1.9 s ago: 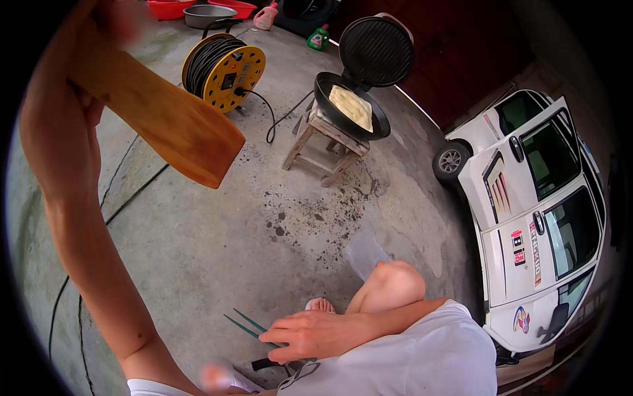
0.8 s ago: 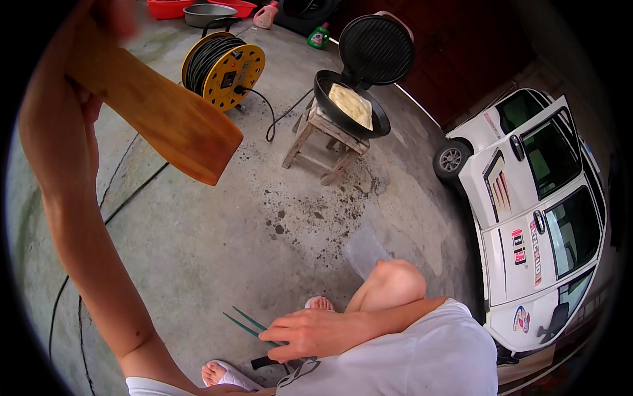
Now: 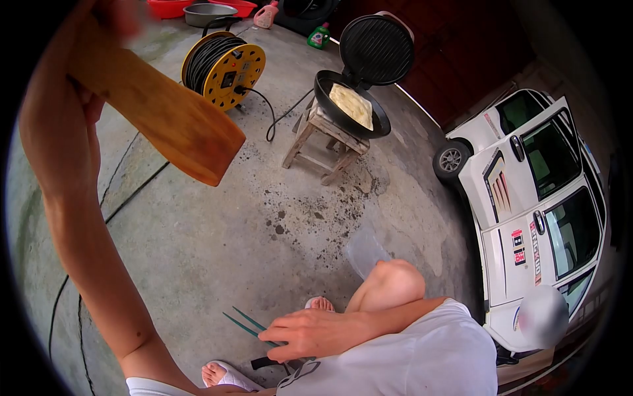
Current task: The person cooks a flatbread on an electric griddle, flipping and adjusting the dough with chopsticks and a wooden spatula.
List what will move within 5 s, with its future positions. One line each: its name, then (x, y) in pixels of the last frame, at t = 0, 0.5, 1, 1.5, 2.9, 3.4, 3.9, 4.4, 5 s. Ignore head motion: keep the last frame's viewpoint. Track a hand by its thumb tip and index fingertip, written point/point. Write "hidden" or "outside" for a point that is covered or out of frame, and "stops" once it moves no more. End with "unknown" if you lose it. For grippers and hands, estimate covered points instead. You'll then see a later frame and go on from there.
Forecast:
wooden spatula: (139, 95) (127, 110) (237, 116) (398, 158) (403, 51) (417, 68) (414, 63) (417, 61) (420, 63)
pair of green chopsticks: (259, 331) (244, 319) (376, 217) (320, 145) (397, 120) (386, 121) (401, 116) (398, 135) (401, 139)
square pale flatbread: (352, 105) (352, 105) (352, 105) (352, 105) (352, 105) (365, 103) (373, 103) (383, 108) (383, 108)
right hand: (286, 356)/(285, 350) (270, 342)/(260, 338) (387, 231)/(382, 228) (321, 160)/(319, 156) (402, 116)/(397, 116) (392, 122)/(388, 123) (412, 116)/(403, 117) (404, 135)/(398, 138) (407, 138)/(402, 139)

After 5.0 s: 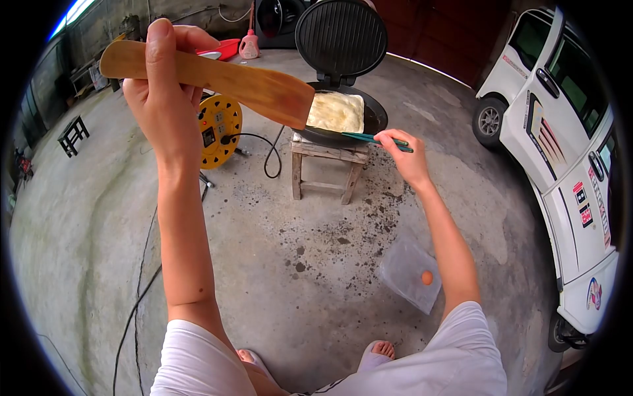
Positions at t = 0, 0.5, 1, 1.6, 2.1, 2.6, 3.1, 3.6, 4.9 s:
wooden spatula: (211, 75) (210, 76) (163, 79) (134, 88) (143, 88) (153, 87) (136, 92) (117, 96) (125, 93)
pair of green chopsticks: (376, 140) (365, 135) (312, 132) (312, 91) (401, 86) (404, 99) (325, 107) (314, 97) (380, 108)
square pale flatbread: (335, 112) (335, 112) (323, 108) (313, 111) (334, 101) (340, 116) (319, 117) (318, 117) (335, 116)
left hand: (158, 24)/(210, 43) (159, 25)/(208, 43) (112, 52)/(150, 53) (86, 69)/(123, 64) (95, 66)/(130, 65) (103, 63)/(139, 61) (88, 75)/(121, 71) (72, 78)/(107, 72) (79, 76)/(116, 69)
right hand: (382, 136)/(379, 139) (368, 132)/(366, 135) (307, 133)/(308, 131) (315, 78)/(312, 84) (410, 77)/(404, 80) (410, 85)/(406, 90) (320, 100)/(321, 104) (310, 96)/(313, 96) (381, 92)/(382, 101)

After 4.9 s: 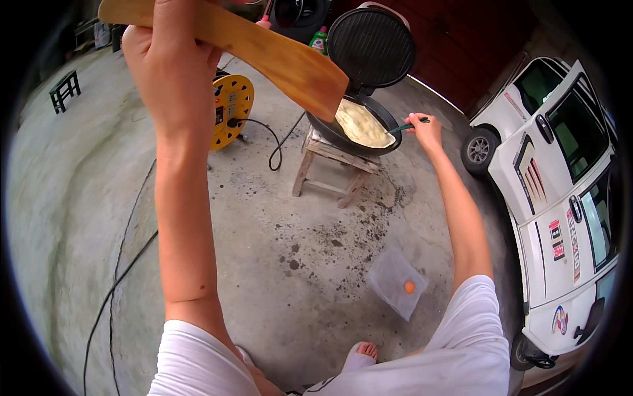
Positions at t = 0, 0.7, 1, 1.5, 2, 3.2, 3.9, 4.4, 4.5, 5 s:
wooden spatula: (228, 32) (239, 33) (238, 35) (298, 36) (399, 82) (428, 241) (456, 357) (457, 362) (460, 361) (463, 362)
pair of green chopsticks: (405, 127) (383, 116) (404, 124) (413, 143) (419, 152) (441, 149) (453, 144) (427, 147) (411, 146) (403, 149)
square pale flatbread: (362, 125) (356, 120) (362, 121) (367, 122) (376, 125) (384, 126) stops
left hand: outside outside outside outside outside/(400, 36) (455, 239)/(437, 239) (441, 358)/(465, 334) (441, 362)/(468, 339) (444, 360)/(466, 341) (448, 362)/(464, 340)
right hand: (410, 113)/(408, 121) (389, 104)/(385, 111) (410, 110)/(405, 117) (425, 131)/(419, 137) (430, 144)/(423, 148) (436, 152)/(434, 149) (470, 147)/(458, 145) (444, 145)/(432, 146) (426, 141)/(415, 145) (415, 141)/(405, 146)

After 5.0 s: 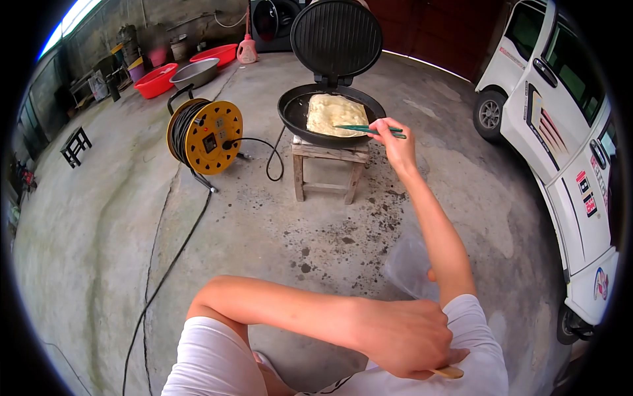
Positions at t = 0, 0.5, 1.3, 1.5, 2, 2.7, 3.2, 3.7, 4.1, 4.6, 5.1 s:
pair of green chopsticks: (370, 130) (376, 132) (392, 124) (402, 118) (395, 127) (389, 129) stops
left hand: (427, 371)/(453, 344) (425, 367)/(462, 342) (440, 373)/(477, 339) (441, 373)/(478, 338) (440, 371)/(478, 337) (437, 368)/(473, 335) (434, 366)/(472, 335) (435, 366)/(473, 334) (427, 362)/(464, 334) (423, 361)/(459, 335) (420, 357)/(419, 343)
right hand: (379, 118)/(372, 126) (384, 120)/(378, 128) (404, 114)/(397, 121) (416, 111)/(409, 118) (411, 116)/(401, 123) (394, 115)/(390, 123) (388, 116)/(387, 122) (393, 112)/(393, 117) stops

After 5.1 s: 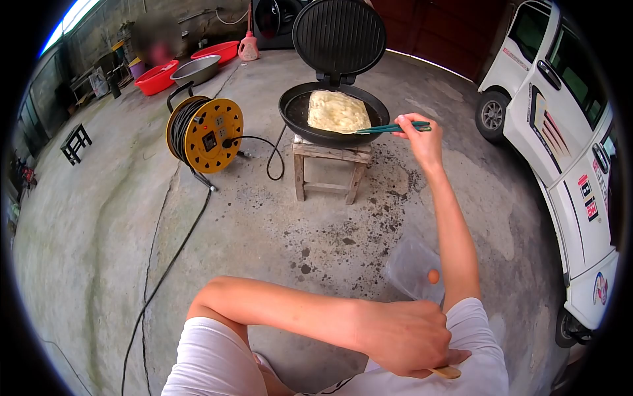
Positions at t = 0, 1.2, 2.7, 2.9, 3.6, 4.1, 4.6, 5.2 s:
pair of green chopsticks: (393, 128) (397, 129) (407, 111) stops
left hand: (421, 366)/(420, 352) (423, 369)/(418, 356) (435, 378)/(476, 350) (434, 376)/(474, 349) (431, 373)/(457, 348) (427, 370)/(442, 352) unknown
right hand: (400, 115)/(397, 121) (409, 115)/(404, 121) (431, 108)/(420, 110) (429, 112)/(421, 113) (435, 111)/(425, 110) unknown

